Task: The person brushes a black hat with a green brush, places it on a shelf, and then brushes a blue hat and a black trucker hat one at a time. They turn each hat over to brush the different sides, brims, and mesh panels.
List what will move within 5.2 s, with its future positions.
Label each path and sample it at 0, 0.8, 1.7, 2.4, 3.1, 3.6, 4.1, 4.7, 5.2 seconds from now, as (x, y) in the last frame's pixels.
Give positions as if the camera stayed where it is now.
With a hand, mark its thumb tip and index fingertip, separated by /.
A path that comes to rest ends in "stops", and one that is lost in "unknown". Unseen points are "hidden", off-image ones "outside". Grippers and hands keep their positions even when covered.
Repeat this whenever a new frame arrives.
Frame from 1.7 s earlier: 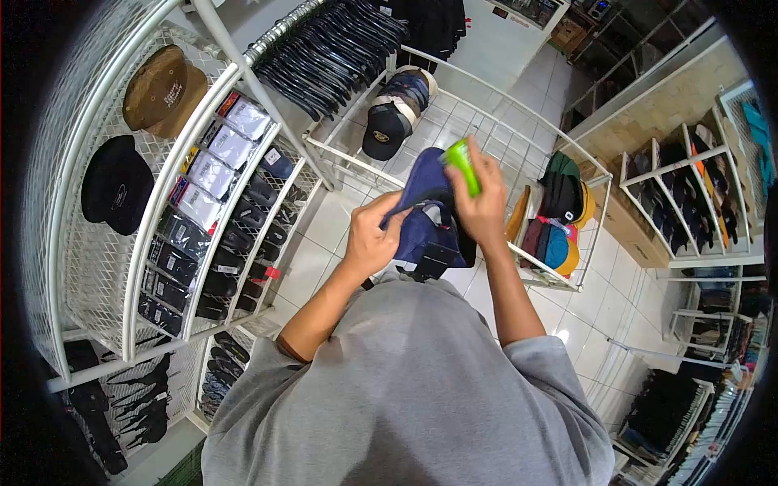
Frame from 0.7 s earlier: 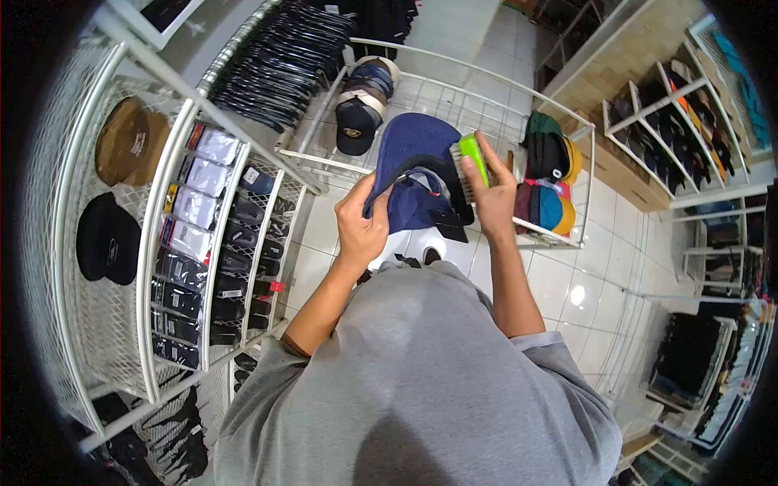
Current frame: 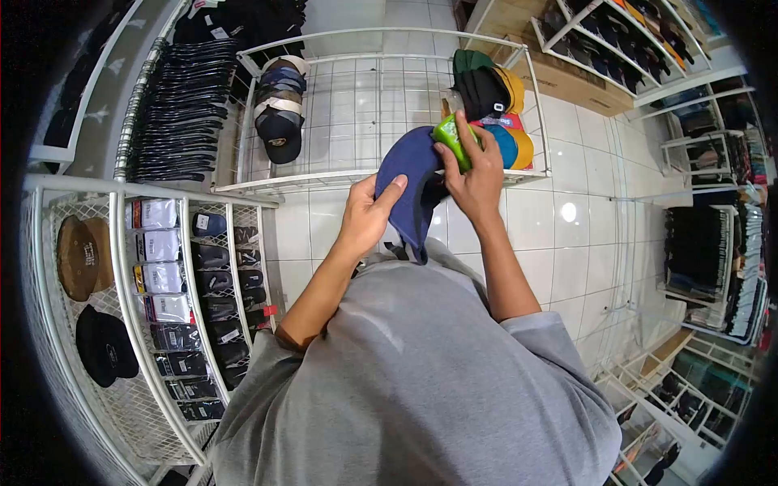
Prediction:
navy blue cap with pink lettering: (411, 188) (442, 179) (439, 186) (432, 210) (427, 190) (394, 177) (396, 155) (404, 156) (371, 170)
green brush: (453, 142) (474, 143) (485, 138) (453, 159) (469, 140) (418, 155) (409, 198) (505, 141) (473, 117)
left hand: (402, 178)/(411, 181) (437, 186)/(440, 178) (435, 194)/(440, 185) (433, 200)/(438, 192) (424, 192)/(427, 182) (383, 164)/(393, 163) (366, 152)/(381, 149) (340, 152)/(359, 145) (342, 173)/(343, 159)
right hand: (439, 147)/(458, 111) (458, 152)/(476, 118) (467, 145)/(486, 110) (440, 173)/(450, 131) (456, 149)/(470, 113) (408, 169)/(413, 125) (404, 219)/(397, 168) (490, 157)/(507, 114) (473, 108)/(469, 70)

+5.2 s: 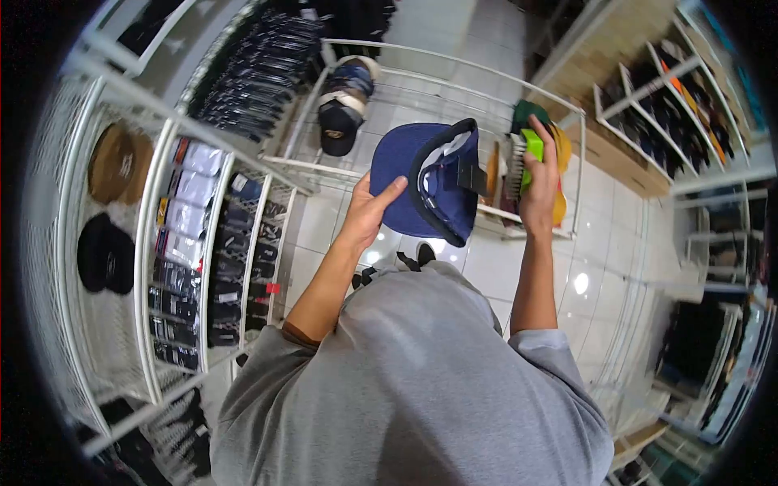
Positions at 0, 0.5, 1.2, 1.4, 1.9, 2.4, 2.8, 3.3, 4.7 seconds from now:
navy blue cap with pink lettering: (428, 180) (189, 235) (113, 357) (111, 349) stops
green brush: (525, 160) (268, 215) (122, 315) (117, 321) (126, 331) (234, 273) (364, 187) (376, 140) (324, 189)
black trucker cap with yellow logo: (337, 128) (337, 128) (337, 128) (337, 128) (337, 128) (337, 128) (337, 128) (337, 123) (307, 229)
left hand: (400, 176)/(403, 165) (232, 272)/(221, 243) (139, 374)/(135, 376) (135, 360)/(129, 377) (141, 362)/(134, 367) (229, 314)/(224, 311) (302, 228)/(301, 221) (346, 129)/(347, 109) (261, 240)/(271, 222)
right hand: (528, 152)/(533, 120) (236, 209)/(243, 185) (128, 341)/(117, 322) (124, 337)/(109, 319) (134, 334)/(113, 321) (226, 287)/(225, 269) (345, 176)/(356, 181) (362, 126)/(369, 133) (296, 176)/(302, 176)

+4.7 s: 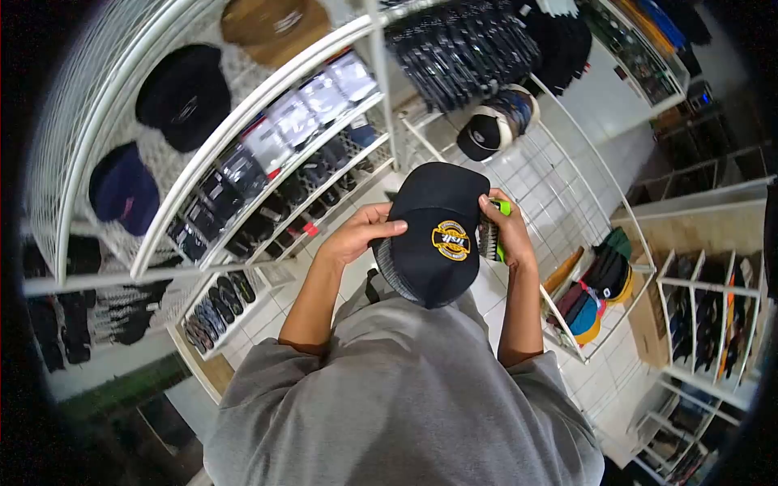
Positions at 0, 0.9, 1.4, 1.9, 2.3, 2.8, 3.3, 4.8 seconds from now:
green brush: (495, 227) (361, 205) (330, 229) (347, 207) (394, 192) (381, 218) (366, 248) (372, 234)
black trucker cap with yellow logo: (432, 234) (374, 259) (376, 268) (369, 265) (372, 257) (381, 271) (375, 281) (384, 264)
left hand: (403, 226)/(416, 211) (362, 289)/(352, 226) (366, 290)/(358, 219) (359, 299)/(356, 230) (361, 310)/(364, 232) (375, 320)/(379, 243) (369, 327)/(370, 255) (320, 208)/(350, 191)
right hand: (479, 195)/(479, 197) (360, 225)/(341, 166) (333, 254)/(304, 207) (345, 224)/(327, 174) (382, 211)/(387, 155) (374, 238)/(369, 185) (361, 269)/(343, 219) (365, 250)/(350, 201)

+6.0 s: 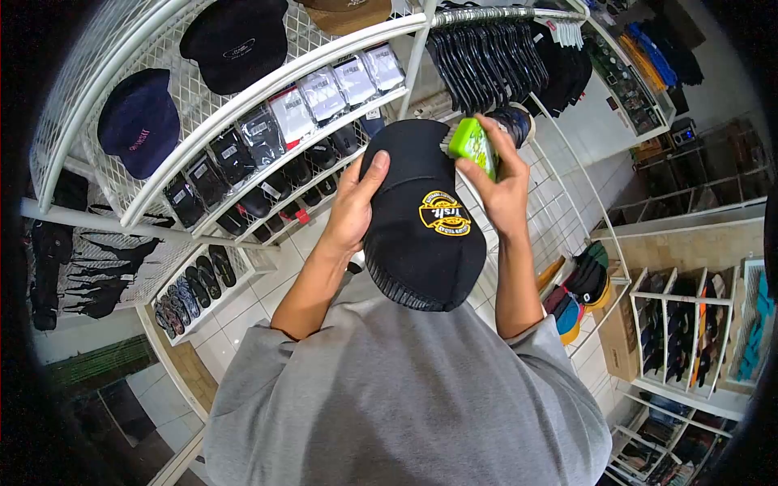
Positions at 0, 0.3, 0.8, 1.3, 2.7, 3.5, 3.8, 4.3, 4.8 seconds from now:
green brush: (473, 148) (461, 159) (469, 149) (467, 151) (473, 166) (435, 133) (408, 153) (428, 126) (446, 138)
black trucker cap with yellow logo: (422, 216) (419, 215) (412, 217) (418, 220) (407, 210) (408, 209) (404, 218) (406, 207) (408, 204)
left hand: (382, 153)/(404, 142) (374, 154)/(398, 141) (365, 156)/(390, 144) (368, 159)/(396, 147) (343, 150)/(376, 138) (316, 147)/(400, 136) (317, 145)/(406, 144) (315, 143)/(401, 141) (375, 151)/(392, 144)
right hand: (452, 166)/(474, 121) (444, 186)/(461, 136) (452, 183)/(468, 132) (448, 180)/(471, 123) (457, 193)/(470, 138) (411, 153)/(437, 102) (391, 178)/(398, 122) (411, 149)/(424, 100) (432, 159)/(446, 112)

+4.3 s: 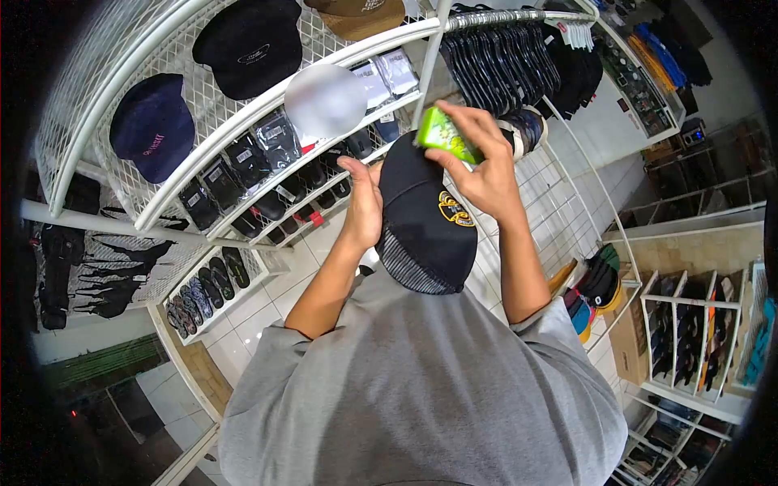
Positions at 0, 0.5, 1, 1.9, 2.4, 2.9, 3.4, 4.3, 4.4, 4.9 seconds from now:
green brush: (447, 135) (465, 146) (475, 145) (464, 152) (420, 186) (420, 192) (447, 178) (468, 139) (461, 157) (483, 146)
black trucker cap with yellow logo: (425, 215) (428, 211) (422, 202) (426, 211) (428, 228) (429, 231) (425, 219) (422, 209) (413, 203) (430, 208)
left hand: (337, 152)/(420, 149) (395, 160)/(411, 152) (374, 150)/(394, 140) (365, 142)/(412, 142) (345, 152)/(428, 162) (346, 157)/(426, 161) (408, 167)/(419, 163) (382, 156)/(396, 147) (371, 149)/(386, 138) (387, 157)/(401, 145)
right hand: (431, 158)/(443, 109) (451, 167)/(463, 121) (463, 161)/(477, 120) (449, 180)/(452, 126) (413, 214)/(395, 162) (414, 219)/(398, 170) (435, 206)/(433, 151) (455, 152)/(469, 113) (452, 174)/(462, 131) (475, 151)/(488, 118)

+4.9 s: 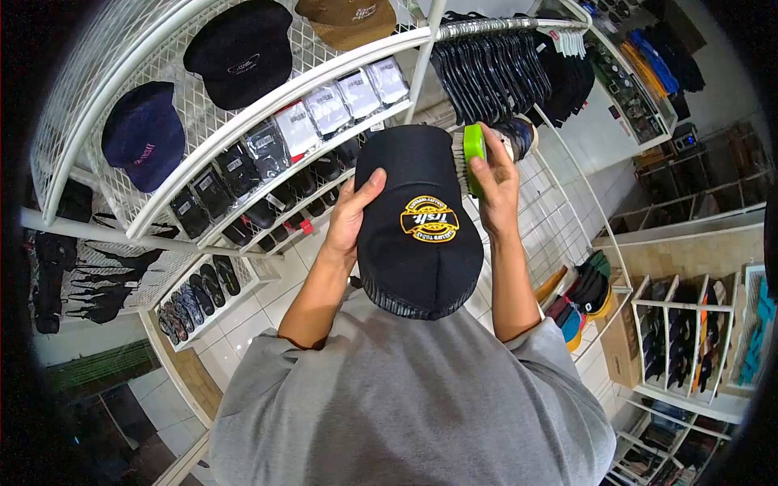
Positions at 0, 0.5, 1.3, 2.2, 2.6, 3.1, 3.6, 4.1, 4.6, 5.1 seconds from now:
green brush: (470, 159) (431, 182) (455, 169) (461, 178) (503, 203) (469, 214) (465, 182) (459, 182) (486, 195) (512, 208)
black trucker cap with yellow logo: (417, 222) (416, 232) (413, 218) (402, 201) (417, 183) (411, 244) (418, 250) (418, 255) (408, 231) (436, 223)
left hand: (374, 172)/(388, 159) (345, 158)/(412, 162) (375, 172)/(391, 161) (349, 168)/(367, 154) (367, 189)/(378, 171) (404, 209)/(426, 209) (426, 235)/(440, 210) (426, 239)/(441, 219) (391, 203)/(418, 186) (437, 188)/(450, 185)
right hand: (463, 165)/(476, 131) (416, 208)/(416, 153) (446, 184)/(460, 147) (458, 189)/(465, 163) (530, 190)/(492, 166) (472, 230)/(454, 188) (447, 195)/(459, 151) (443, 199)/(446, 154) (471, 223)/(482, 168) (490, 217)/(513, 182)

